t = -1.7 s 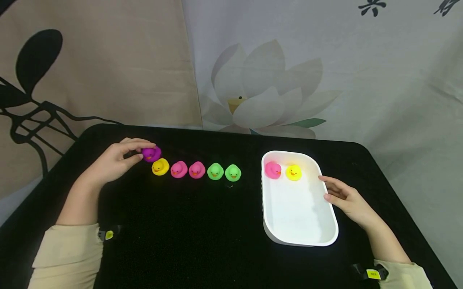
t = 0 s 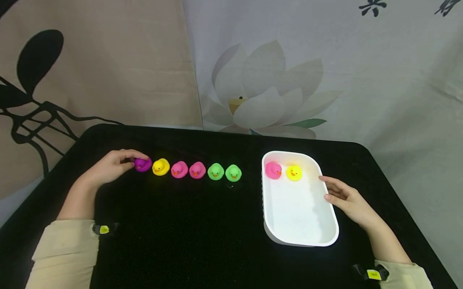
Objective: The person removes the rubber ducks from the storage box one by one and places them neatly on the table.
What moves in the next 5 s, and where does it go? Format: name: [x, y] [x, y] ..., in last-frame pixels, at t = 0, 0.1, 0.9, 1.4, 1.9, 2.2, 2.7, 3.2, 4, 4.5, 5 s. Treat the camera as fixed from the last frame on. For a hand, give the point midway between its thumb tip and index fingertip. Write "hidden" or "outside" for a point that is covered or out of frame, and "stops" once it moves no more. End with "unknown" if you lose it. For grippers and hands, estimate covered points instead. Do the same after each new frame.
left hand: [137, 160] [137, 161] [137, 162] [137, 158] [142, 148] [154, 147] [182, 154] [210, 167] [251, 172] [265, 169] [271, 166]

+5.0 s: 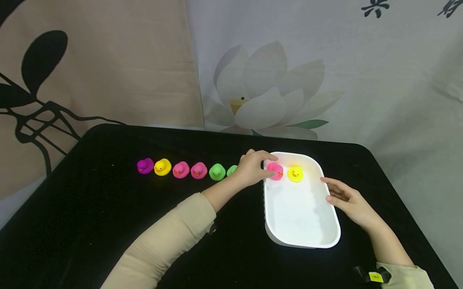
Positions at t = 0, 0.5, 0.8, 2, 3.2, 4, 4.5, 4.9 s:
pink rubber duck: [275, 171] [275, 171] [276, 172] [275, 173] [280, 166] [272, 161] [261, 159] [244, 158]
left hand: [272, 167] [276, 167] [277, 168] [276, 170] [280, 163] [272, 159] [260, 158] [242, 156]

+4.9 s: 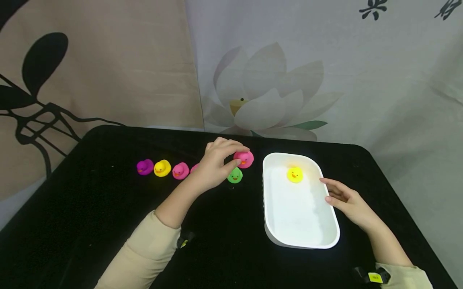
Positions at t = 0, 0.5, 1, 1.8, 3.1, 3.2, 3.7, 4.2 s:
pink rubber duck: [244, 159] [217, 155] [193, 155] [164, 151] [129, 155] [128, 156] [126, 160] [128, 164]
left hand: [241, 157] [213, 154] [189, 154] [157, 150] [122, 151] [121, 152] [119, 157] [121, 160]

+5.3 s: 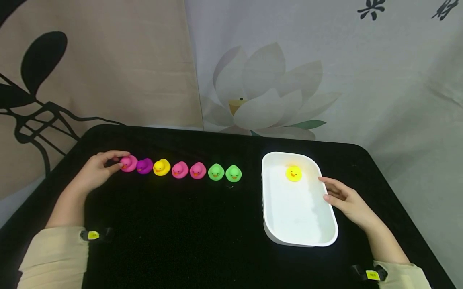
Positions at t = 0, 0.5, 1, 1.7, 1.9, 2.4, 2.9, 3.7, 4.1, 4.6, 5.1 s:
left hand: [122, 157] [130, 148] [150, 146] [190, 160] [202, 162] [232, 173] [257, 178] [285, 176] [293, 171] stops

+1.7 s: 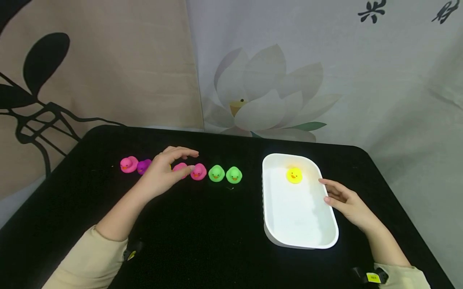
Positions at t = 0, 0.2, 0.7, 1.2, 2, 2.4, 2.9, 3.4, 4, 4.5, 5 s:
left hand: [191, 161] [203, 164] [233, 174] [257, 179] [286, 178] [293, 173] [294, 170] [293, 170] [293, 171] [294, 173] [297, 170]

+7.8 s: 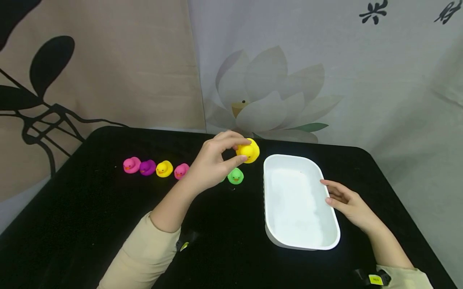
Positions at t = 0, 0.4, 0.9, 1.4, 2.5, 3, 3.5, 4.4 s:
yellow rubber duck: [247, 151] [221, 151] [185, 151] [157, 148] [121, 146] [113, 151] [110, 157] [114, 162]
left hand: [245, 152] [217, 152] [180, 152] [153, 148] [115, 144] [106, 147] [104, 153] [107, 158]

